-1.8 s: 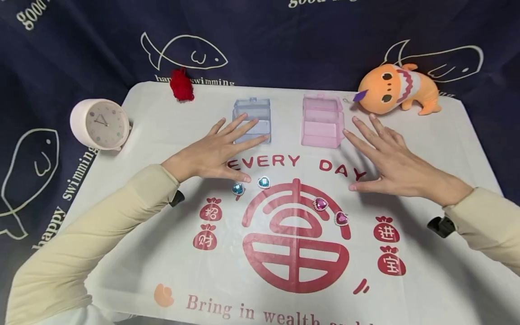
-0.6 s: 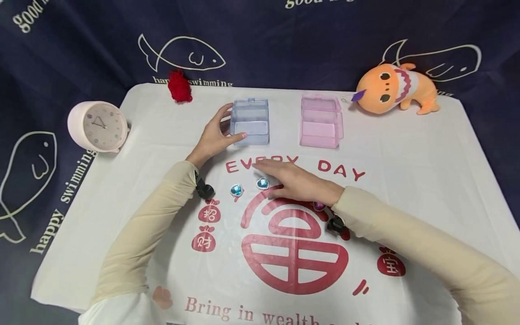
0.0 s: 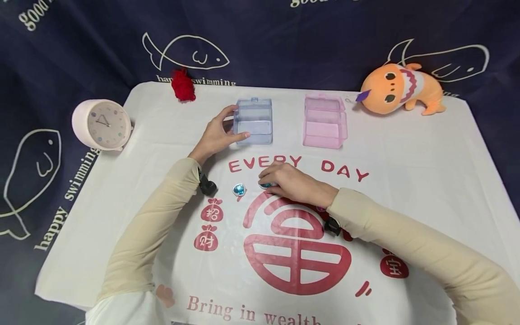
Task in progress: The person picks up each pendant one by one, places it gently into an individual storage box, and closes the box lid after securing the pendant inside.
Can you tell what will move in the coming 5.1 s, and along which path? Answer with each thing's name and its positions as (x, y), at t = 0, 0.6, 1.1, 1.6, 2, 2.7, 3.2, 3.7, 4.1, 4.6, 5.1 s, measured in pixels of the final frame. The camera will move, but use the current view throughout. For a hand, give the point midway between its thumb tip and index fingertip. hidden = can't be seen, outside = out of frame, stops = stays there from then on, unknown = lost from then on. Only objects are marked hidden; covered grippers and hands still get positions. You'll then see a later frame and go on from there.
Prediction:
blue heart pendant: (266, 184) (263, 169) (258, 126) (247, 114) (245, 125) hidden hidden hidden (246, 130) stops
right hand: (266, 189) (264, 173) (260, 128) (248, 117) (248, 127) (251, 129) (248, 125) (247, 125) (242, 175) (241, 200) (243, 198)

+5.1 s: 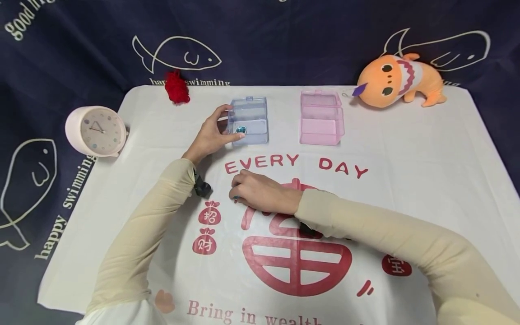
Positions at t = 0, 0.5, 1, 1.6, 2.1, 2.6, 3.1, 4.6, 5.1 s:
blue heart pendant: (236, 197) (237, 196) (247, 168) (250, 118) (250, 113) (253, 125) (254, 128) hidden (254, 130)
left hand: (242, 121) (242, 121) (242, 120) (242, 120) (242, 120) (242, 120) (242, 121) (306, 113) (315, 115)
right hand: (239, 200) (239, 199) (248, 173) (251, 122) (252, 117) (257, 129) (259, 129) (316, 169) (318, 205)

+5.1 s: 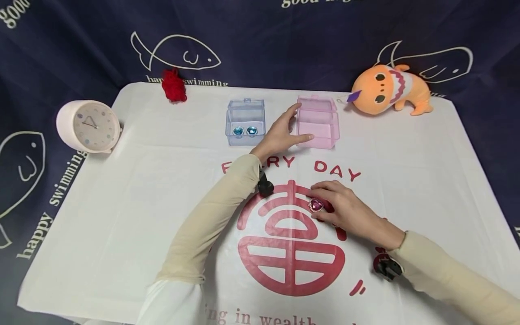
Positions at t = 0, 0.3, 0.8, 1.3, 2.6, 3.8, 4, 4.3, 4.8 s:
pink heart pendant: (316, 205) (316, 204) (315, 206) (321, 190) (311, 127) (307, 131) stops
right hand: (314, 205) (317, 207) (318, 208) (322, 192) (315, 128) (321, 126) (334, 137) (341, 181) (335, 222)

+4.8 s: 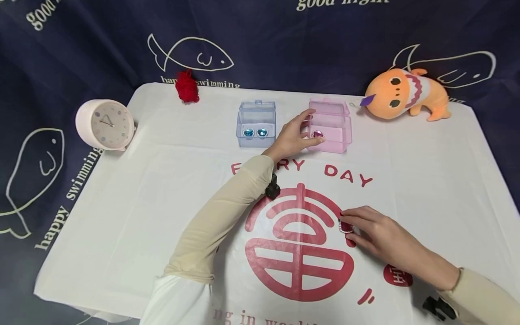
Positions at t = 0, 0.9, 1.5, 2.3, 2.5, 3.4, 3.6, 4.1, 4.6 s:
pink heart pendant: (346, 226) (348, 220) (345, 148) (334, 128) (334, 132) (334, 135) stops
right hand: (345, 227) (350, 222) (351, 150) (339, 128) (340, 132) (340, 129) (353, 107) (350, 104) (363, 84)

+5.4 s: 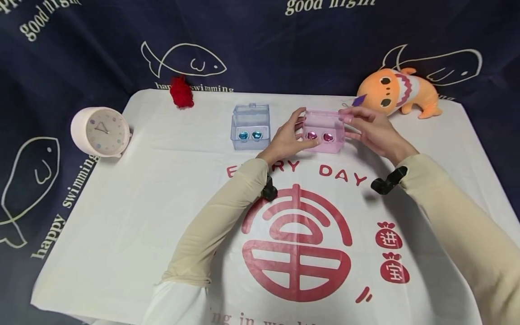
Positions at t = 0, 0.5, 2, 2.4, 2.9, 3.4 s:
left hand: (318, 123) (320, 120) (256, 110) (242, 125) stops
right hand: (348, 115) (344, 131) (315, 90) (273, 102) (270, 102) (268, 94)

